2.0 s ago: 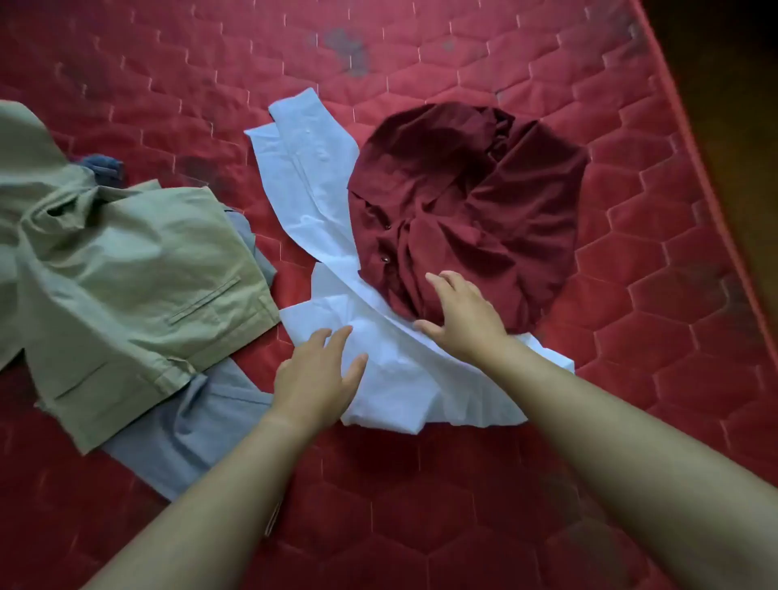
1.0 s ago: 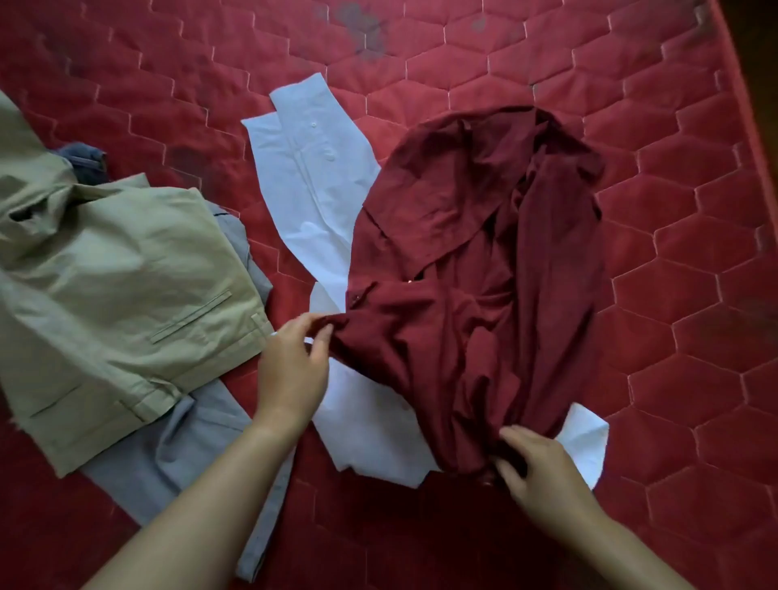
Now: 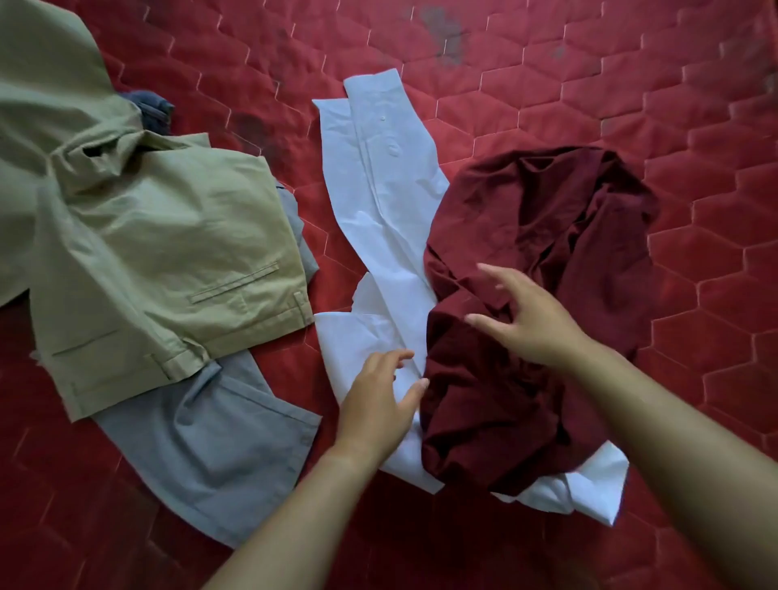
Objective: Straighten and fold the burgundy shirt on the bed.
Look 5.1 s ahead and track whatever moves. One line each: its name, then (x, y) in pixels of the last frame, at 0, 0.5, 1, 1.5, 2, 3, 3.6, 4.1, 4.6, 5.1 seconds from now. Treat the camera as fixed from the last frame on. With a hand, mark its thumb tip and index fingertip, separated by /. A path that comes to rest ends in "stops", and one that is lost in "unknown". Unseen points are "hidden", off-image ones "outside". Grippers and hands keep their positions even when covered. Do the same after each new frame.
burgundy shirt: (541, 286) (548, 308) (552, 287) (513, 297) (507, 288) hidden hidden hidden hidden hidden
left hand: (425, 378)/(413, 351) (458, 404)/(464, 400) (458, 408)/(448, 401) (310, 372)/(305, 358) (277, 345)/(275, 338) unknown
right hand: (468, 319)/(476, 270) (517, 387)/(517, 378) (510, 322)/(509, 307) (417, 295)/(418, 270) (397, 295)/(434, 295) unknown

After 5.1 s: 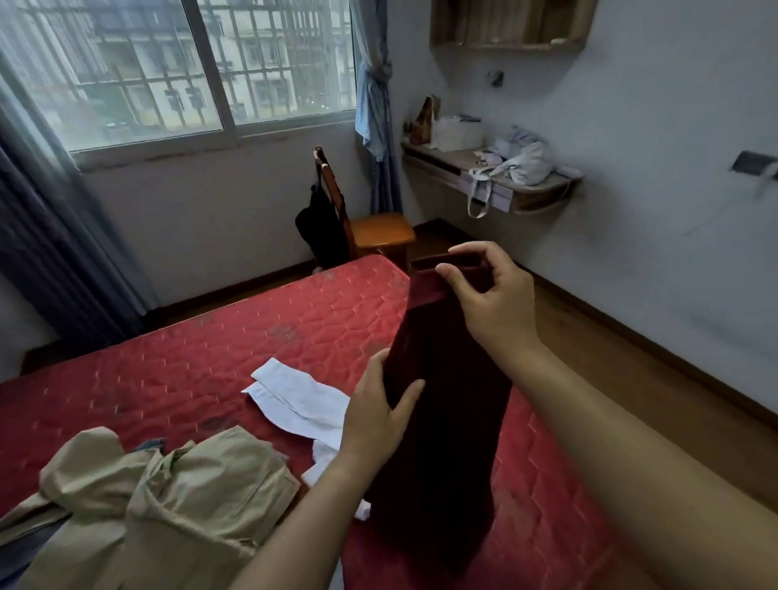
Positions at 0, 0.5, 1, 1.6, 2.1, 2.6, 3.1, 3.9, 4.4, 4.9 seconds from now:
burgundy shirt: (444, 414) (695, 455) (741, 457) (511, 406) (485, 432) (485, 432) (485, 419) (447, 382) stops
white shirt: (314, 414) (314, 414) (314, 414) (314, 414) (314, 414) (338, 459) stops
left hand: (421, 380)/(398, 350) (553, 437)/(570, 430) (610, 410)/(617, 398) (449, 388)/(443, 379) (417, 429)/(407, 423) (392, 440)/(383, 441) (448, 406)/(431, 402) (408, 395)/(392, 389) (400, 396)/(402, 398) (384, 394)/(374, 402)
right hand: (441, 263)/(449, 248) (743, 304)/(749, 289) (728, 272)/(726, 259) (470, 324)/(475, 316) (457, 401)/(457, 390) (448, 399)/(441, 390) (463, 372)/(464, 359) (447, 394)/(441, 380) (452, 402)/(447, 387) (434, 394)/(429, 378)

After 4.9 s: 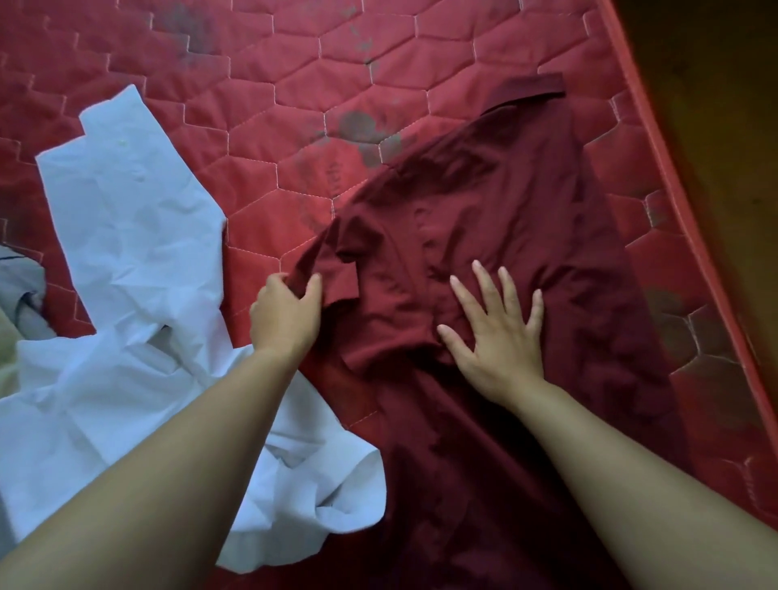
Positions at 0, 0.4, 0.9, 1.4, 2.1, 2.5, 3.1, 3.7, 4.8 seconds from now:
burgundy shirt: (498, 316) (557, 378) (514, 369) (537, 455) (533, 474) (536, 471) (532, 258) (520, 333) (540, 459)
left hand: (306, 274)/(288, 278) (496, 299)/(497, 291) (457, 352)/(453, 304) (436, 502)/(418, 435) outside/(404, 549) outside/(428, 542) (451, 319)/(409, 275) (456, 427)/(416, 369) (422, 344)/(426, 319)
right hand: (439, 326)/(452, 273) (598, 399)/(631, 341) (501, 361)/(500, 312) (626, 490)/(649, 427) outside/(716, 560) outside/(691, 566) (614, 312)/(663, 254) (584, 423)/(607, 370) (607, 305)/(604, 267)

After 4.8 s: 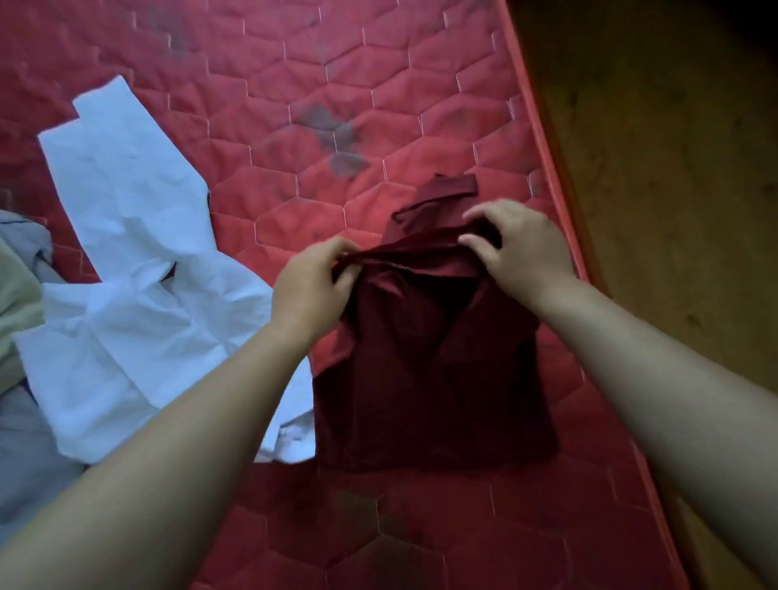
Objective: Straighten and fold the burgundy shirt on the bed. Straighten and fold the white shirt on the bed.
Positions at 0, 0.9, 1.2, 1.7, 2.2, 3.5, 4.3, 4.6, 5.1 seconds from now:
burgundy shirt: (432, 341) (432, 324) (427, 336) (440, 292) (427, 298) (440, 358) (438, 359) (446, 357) (446, 357)
white shirt: (158, 310) (158, 310) (158, 310) (158, 310) (158, 310) (158, 310) (158, 310) (158, 310) (174, 317)
left hand: (353, 266)/(356, 250) (343, 271)/(346, 246) (361, 281)/(329, 248) (372, 213)/(348, 166) (382, 361)/(384, 326) (391, 325)/(385, 292) (405, 380)/(390, 336) (293, 429)/(273, 393) (232, 428)/(227, 388)
right hand: (465, 234)/(465, 212) (487, 203)/(501, 193) (464, 266)/(480, 225) (483, 206)/(514, 169) (469, 338)/(477, 299) (475, 306)/(487, 276) (450, 366)/(469, 326) (372, 421)/(386, 373) (297, 426)/(306, 389)

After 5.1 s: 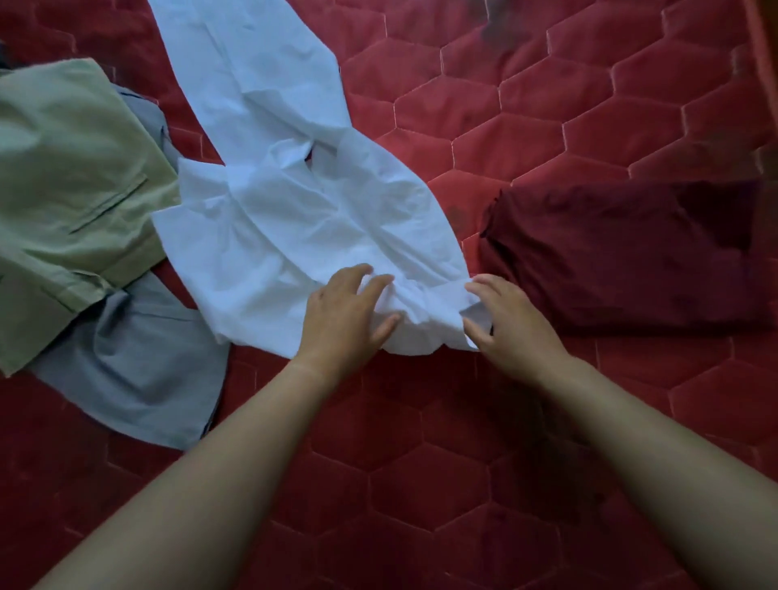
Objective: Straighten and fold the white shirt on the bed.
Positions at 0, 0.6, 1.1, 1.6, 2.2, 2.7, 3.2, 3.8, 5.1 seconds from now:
white shirt: (298, 213) (301, 211) (346, 266) (348, 274) (365, 297) (389, 313) (487, 362) hidden hidden
left hand: (396, 317)/(385, 277) (389, 323)/(388, 312) (532, 447)/(515, 422) (484, 310)/(470, 281) (533, 353)/(511, 337) (570, 361)/(539, 342) unknown
right hand: (465, 320)/(467, 284) (493, 320)/(495, 291) (608, 420)/(609, 397) (514, 419)/(549, 418) (587, 451)/(618, 450) (630, 465)/(638, 463) unknown

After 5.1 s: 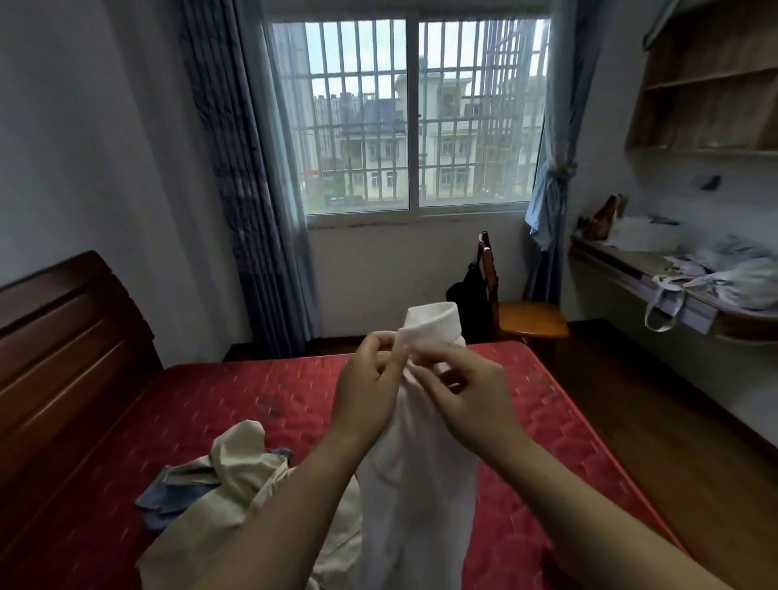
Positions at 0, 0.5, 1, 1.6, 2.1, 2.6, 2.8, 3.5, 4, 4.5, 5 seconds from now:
white shirt: (419, 468) (453, 406) (545, 437) (643, 425) (672, 444) outside outside outside outside outside outside
left hand: (409, 342)/(407, 342) (432, 268)/(443, 262) (470, 381)/(479, 384) (644, 441)/(598, 415) (545, 436)/(566, 433) (600, 569)/(548, 528) outside (470, 541)/(470, 546) (418, 589)/(409, 581) (406, 589)/(398, 571) (416, 579)/(415, 580)
right hand: (416, 367)/(414, 351) (475, 255)/(499, 210) (536, 286)/(541, 257) (620, 291)/(625, 266) (651, 304)/(655, 279) (717, 380)/(718, 348) (746, 494)/(739, 447) (564, 445)/(565, 426) (470, 566)/(474, 545) outside/(456, 584) outside/(461, 584)

